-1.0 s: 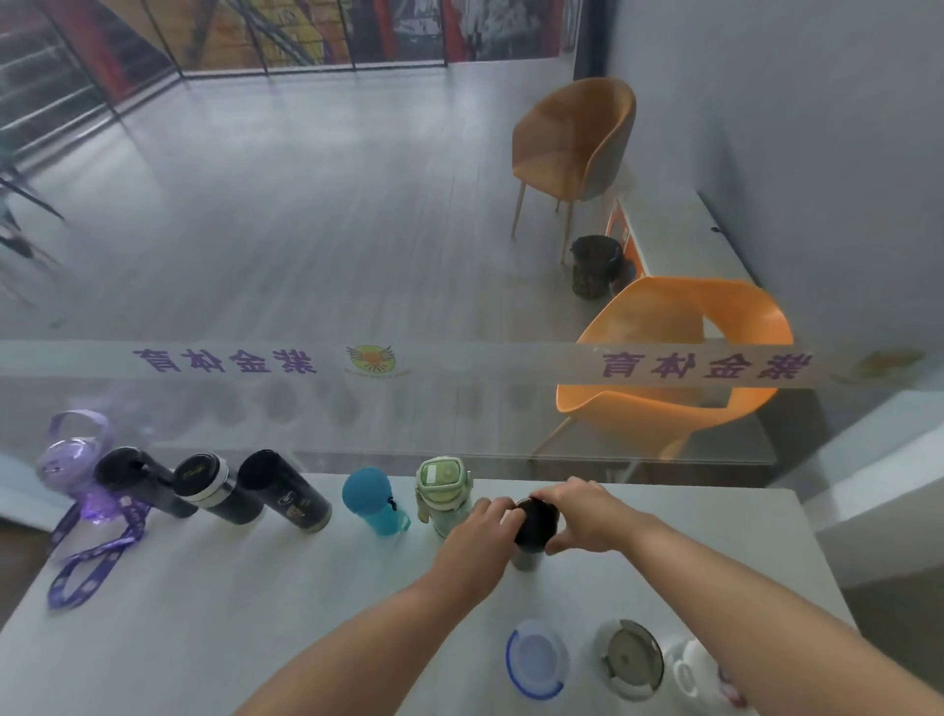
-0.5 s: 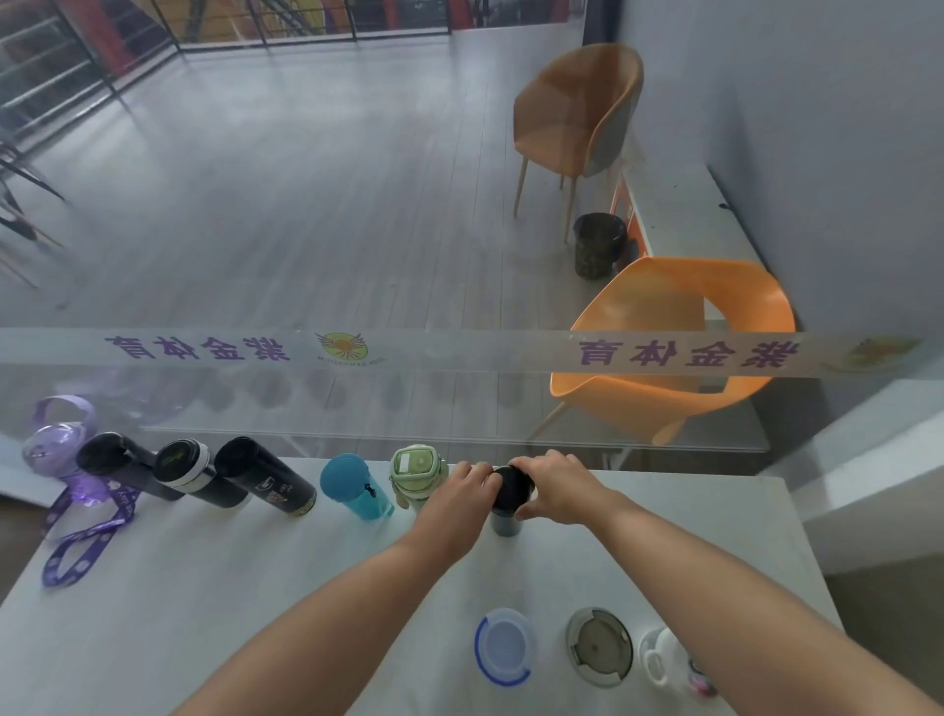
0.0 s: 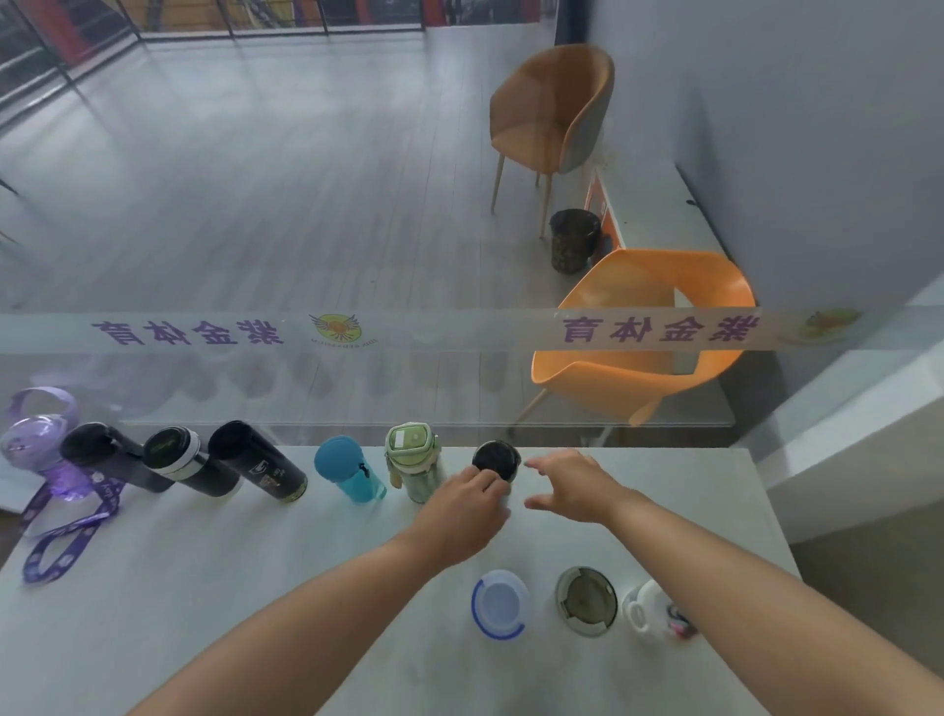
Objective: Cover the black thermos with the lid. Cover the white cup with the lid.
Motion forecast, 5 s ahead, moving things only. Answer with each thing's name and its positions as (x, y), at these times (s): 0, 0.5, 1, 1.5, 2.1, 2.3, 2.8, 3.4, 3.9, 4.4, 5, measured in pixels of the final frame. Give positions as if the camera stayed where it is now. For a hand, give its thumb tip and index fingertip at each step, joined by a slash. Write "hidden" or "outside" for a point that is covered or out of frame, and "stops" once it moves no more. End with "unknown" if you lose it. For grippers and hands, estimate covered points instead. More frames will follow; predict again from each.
pale bottle with blue-rimmed lid: (500, 604) (517, 600) (583, 516) (597, 479) (582, 478) stops
cup with grey-brown lid: (586, 599) (586, 599) (586, 599) (586, 599) (598, 604) (596, 605) (645, 575) (684, 483) stops
white mug with figurine lid: (659, 611) (659, 611) (659, 611) (659, 611) (659, 611) (654, 617) (704, 570) (727, 497) (737, 486) (744, 485) (743, 480)
left hand: (508, 513)/(506, 492) (502, 622)/(536, 572) (573, 533)/(594, 485) (592, 497)/(606, 450) (603, 631)/(622, 562) (576, 639)/(618, 585) (632, 605)/(660, 552) (686, 506)/(696, 456) (687, 504)/(697, 454) (688, 503)/(698, 452) (671, 514)/(673, 444)
right hand: (523, 499)/(526, 454) (602, 562)/(600, 571) (637, 510)/(642, 525) (629, 477)/(618, 476) (645, 601)/(639, 547) (673, 666)/(649, 579) (738, 597)/(710, 550) (753, 517)/(730, 471) (761, 501)/(736, 463) (752, 507)/(735, 461) (717, 487)/(704, 442)

